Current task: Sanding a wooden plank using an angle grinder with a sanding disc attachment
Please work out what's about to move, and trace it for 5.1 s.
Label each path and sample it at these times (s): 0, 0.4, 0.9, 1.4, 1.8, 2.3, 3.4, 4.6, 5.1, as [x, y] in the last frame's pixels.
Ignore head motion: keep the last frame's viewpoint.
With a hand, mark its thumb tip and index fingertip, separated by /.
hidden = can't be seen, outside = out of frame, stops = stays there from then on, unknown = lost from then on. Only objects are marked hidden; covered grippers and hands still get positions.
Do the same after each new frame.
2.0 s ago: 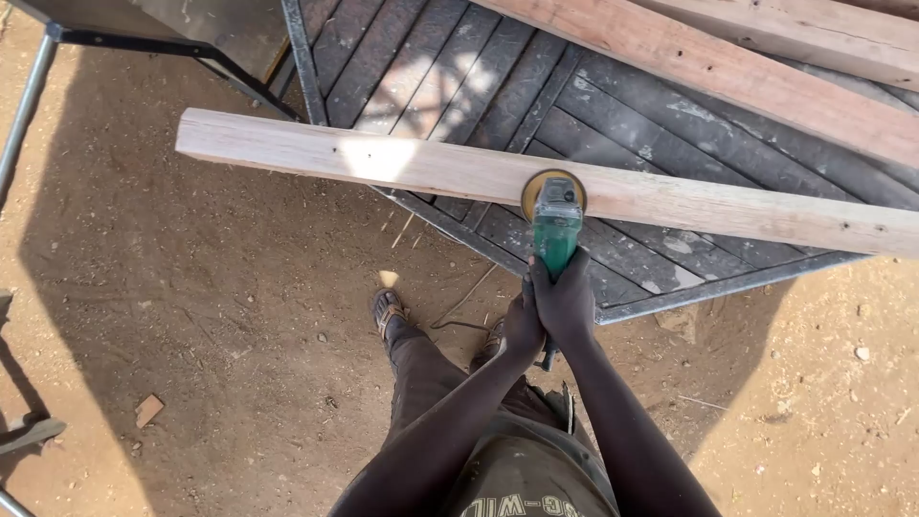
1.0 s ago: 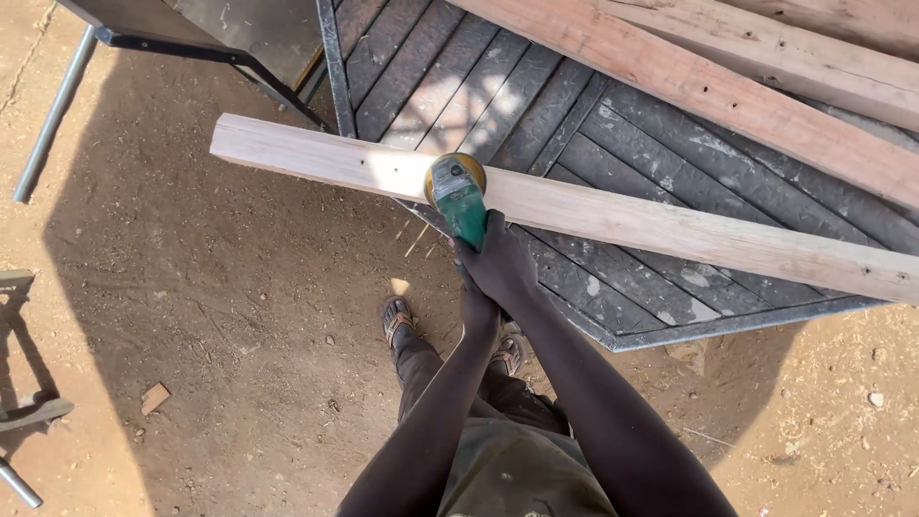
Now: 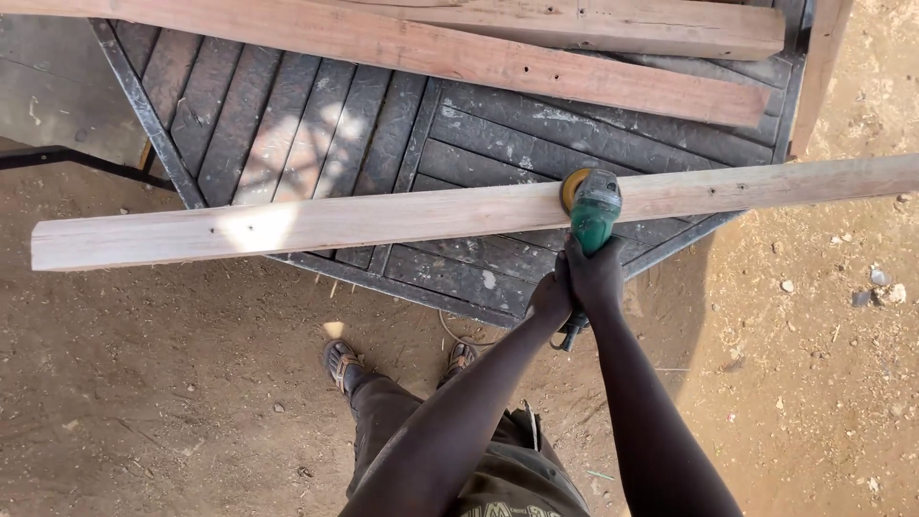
green angle grinder with yellow sanding disc: [592, 221] [377, 233] [426, 236] [595, 238] [350, 230] [45, 278] [669, 220] [745, 229] [556, 251]
long pale wooden plank: [528, 207] [528, 207] [528, 207] [528, 207] [528, 207] [528, 207] [528, 207] [576, 206] [537, 209]
left hand: [567, 266]/[574, 277] [442, 294]/[446, 298] [486, 303]/[478, 299] [571, 274]/[571, 299] [348, 279]/[380, 296] [99, 328]/[158, 327] [575, 262]/[564, 267] [414, 180]/[404, 189] [411, 183]/[401, 189]
right hand: [568, 237]/[600, 244] [357, 264]/[393, 245] [403, 268]/[440, 250] [566, 251]/[596, 266] [322, 259]/[371, 244] [4, 321]/[66, 279] [651, 234]/[678, 239] [721, 240]/[753, 249] [557, 288]/[576, 255]

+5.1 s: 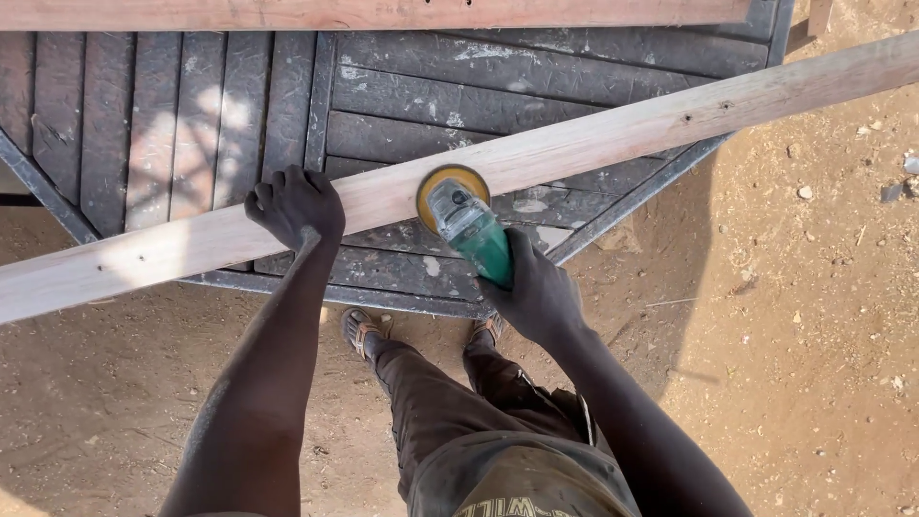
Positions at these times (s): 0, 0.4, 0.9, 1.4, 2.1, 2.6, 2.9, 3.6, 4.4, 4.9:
green angle grinder with yellow sanding disc: [478, 240] [679, 201] [488, 220] [652, 156] [414, 245] [713, 175] [686, 157] [662, 144] [449, 204] [733, 168]
long pale wooden plank: [481, 172] [477, 174] [464, 178] [463, 177] [465, 177] [486, 174] [467, 180] stops
left hand: [311, 174]/[303, 183] [311, 177]/[304, 183] [303, 176]/[300, 182] [259, 170]/[249, 183] [246, 171]/[247, 184] [251, 171]/[254, 182] stops
right hand: [483, 286]/[505, 239] [652, 225]/[696, 216] [485, 266]/[513, 231] [624, 182]/[670, 176] [416, 290]/[440, 240] [687, 196]/[725, 202] [656, 179]/[700, 180] [644, 175]/[688, 161] [460, 249]/[478, 203] [702, 186]/[743, 193]

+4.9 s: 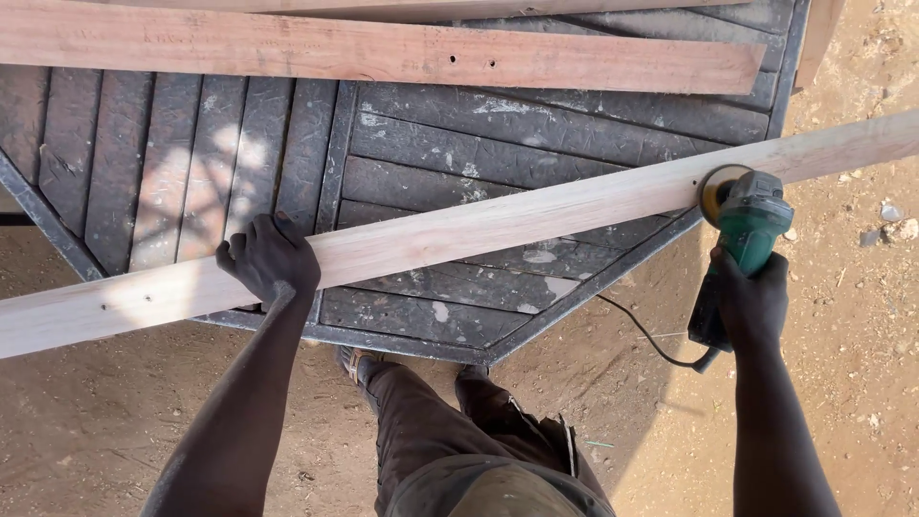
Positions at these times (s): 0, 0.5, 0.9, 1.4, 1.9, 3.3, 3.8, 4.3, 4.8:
green angle grinder with yellow sanding disc: [745, 238] [459, 312] [674, 267] [695, 352] [609, 360] [741, 271] [632, 303] [731, 297] [647, 312]
long pale wooden plank: [485, 227] [477, 227] [474, 227] [467, 229] [393, 270] [347, 290] [344, 294] stops
left hand: [279, 215]/[276, 230] [271, 216]/[272, 228] [277, 211]/[275, 228] [482, 264]/[457, 189] [416, 302]/[408, 236] [505, 204]/[483, 218] [468, 203]/[455, 210] [472, 202]/[458, 214] [460, 200]/[449, 206]
right hand: [715, 254]/[753, 261] [469, 362]/[490, 310] [647, 284]/[687, 287] [653, 357]/[679, 367] [573, 386]/[616, 374] [714, 293]/[753, 290] [623, 344]/[655, 318] [705, 317]/[741, 317] [636, 350]/[670, 328]

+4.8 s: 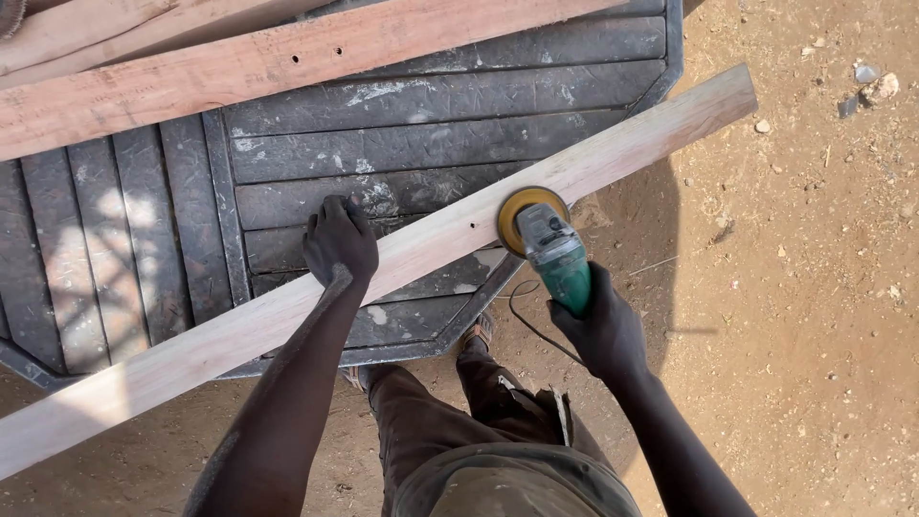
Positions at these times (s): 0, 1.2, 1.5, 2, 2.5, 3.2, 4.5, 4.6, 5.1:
green angle grinder with yellow sanding disc: [559, 264] [707, 159] [779, 133] [556, 237] [708, 176] [618, 181] [814, 147] [764, 167] [795, 168]
long pale wooden plank: [256, 330] [251, 325] [257, 320] [254, 325] [256, 323] [253, 329] [320, 306] [313, 310] [293, 320]
left hand: [352, 200]/[347, 209] [360, 195]/[350, 215] [363, 193]/[353, 215] [362, 199]/[349, 214] [366, 197]/[350, 209] [360, 205]/[343, 213] [476, 155]/[459, 182] [470, 158]/[455, 185] [451, 162]/[438, 186]
right hand: [554, 306]/[588, 274] [685, 188]/[725, 179] [751, 152]/[781, 161] [568, 284]/[588, 238] [673, 196]/[723, 198] [601, 215]/[642, 196] [796, 174]/[828, 163] [751, 199]/[783, 180] [781, 197]/[810, 181]

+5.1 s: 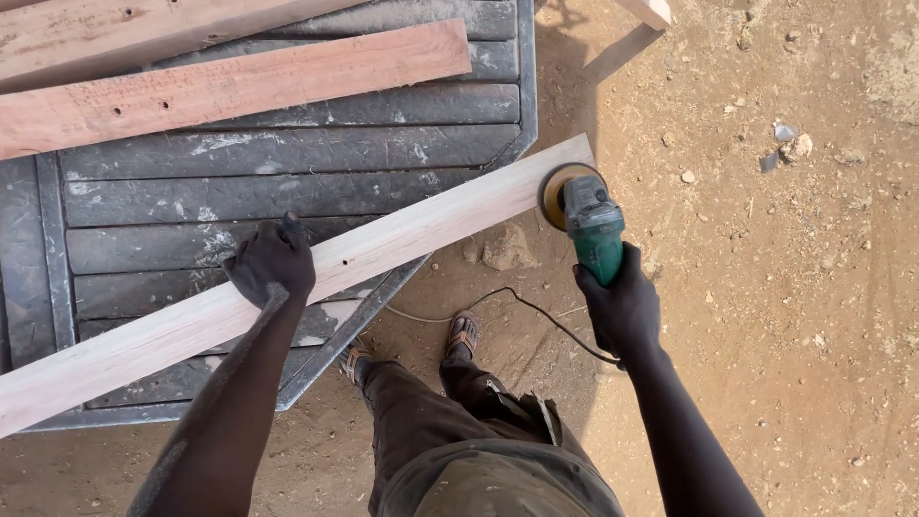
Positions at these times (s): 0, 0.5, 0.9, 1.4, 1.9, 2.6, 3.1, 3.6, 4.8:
green angle grinder with yellow sanding disc: [596, 241] [518, 272] [627, 238] [513, 273] [610, 246] [487, 277] [647, 211] [470, 273] [448, 257]
left hand: [295, 212]/[287, 234] [294, 215]/[285, 236] [296, 212]/[289, 237] [295, 214]/[287, 238] [295, 215]/[287, 238] [293, 213]/[284, 237] [296, 213]/[288, 239] [293, 213]/[288, 234] [272, 217]/[268, 229]
right hand: [578, 269]/[616, 253] [515, 315]/[544, 276] [603, 260]/[643, 253] [508, 313]/[539, 283] [591, 273]/[631, 261] [492, 325]/[517, 284] [622, 230]/[663, 230] [478, 320]/[498, 272] [456, 302]/[477, 257]

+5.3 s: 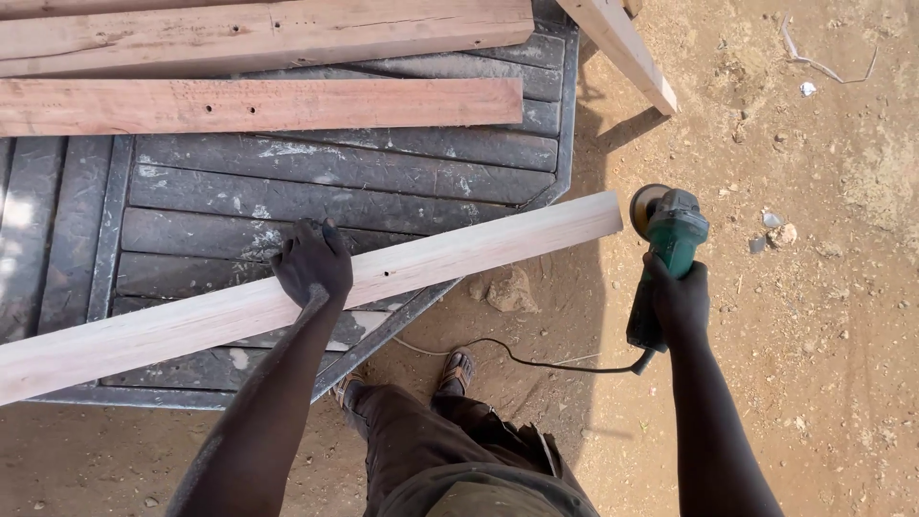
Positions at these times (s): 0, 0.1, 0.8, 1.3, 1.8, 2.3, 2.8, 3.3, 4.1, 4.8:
green angle grinder with yellow sanding disc: [669, 247] [645, 249] [231, 340] [482, 285] [195, 340] [593, 263] [367, 326] [472, 299] [95, 390] [143, 343]
long pale wooden plank: [121, 342] [118, 343] [81, 357] [110, 345] [107, 347] [98, 352] [113, 347] [96, 346] [164, 342] [229, 285]
left hand: [331, 220]/[314, 232] [325, 220]/[311, 232] [114, 378]/[58, 322] [115, 377]/[84, 319] [114, 380]/[79, 326] [111, 386]/[80, 327] [124, 372]/[58, 327] [107, 382]/[71, 321] outside [72, 348]/[48, 301]
right hand: [641, 255]/[675, 269] [617, 259]/[652, 270] [244, 386]/[272, 332] [449, 301]/[499, 312] [201, 392]/[240, 342] [567, 276]/[600, 289] [357, 373]/[396, 339] [443, 322]/[491, 321] [67, 447]/[140, 401] [109, 388]/[176, 366]

